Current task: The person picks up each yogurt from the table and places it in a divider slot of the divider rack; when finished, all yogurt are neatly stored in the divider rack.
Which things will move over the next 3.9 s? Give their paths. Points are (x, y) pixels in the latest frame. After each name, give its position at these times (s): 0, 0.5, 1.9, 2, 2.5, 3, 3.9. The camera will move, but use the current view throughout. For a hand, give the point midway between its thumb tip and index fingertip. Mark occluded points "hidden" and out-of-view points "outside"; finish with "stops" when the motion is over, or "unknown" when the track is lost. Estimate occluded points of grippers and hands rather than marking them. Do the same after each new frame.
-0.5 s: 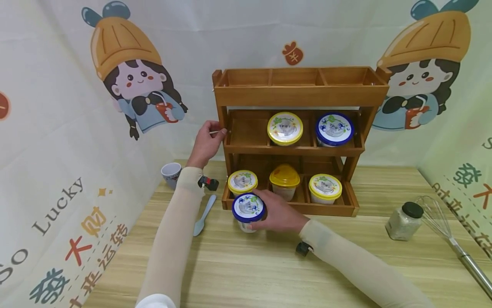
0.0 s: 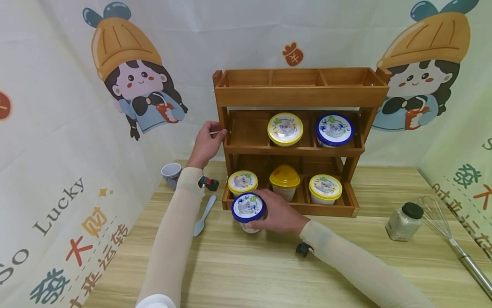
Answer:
yogurt cup with blue lid: (249, 212) (249, 201) (240, 136) (239, 132) (235, 123) (239, 129) (242, 130)
right hand: (244, 204) (245, 193) (236, 133) (235, 130) (231, 124) (236, 128) (239, 131)

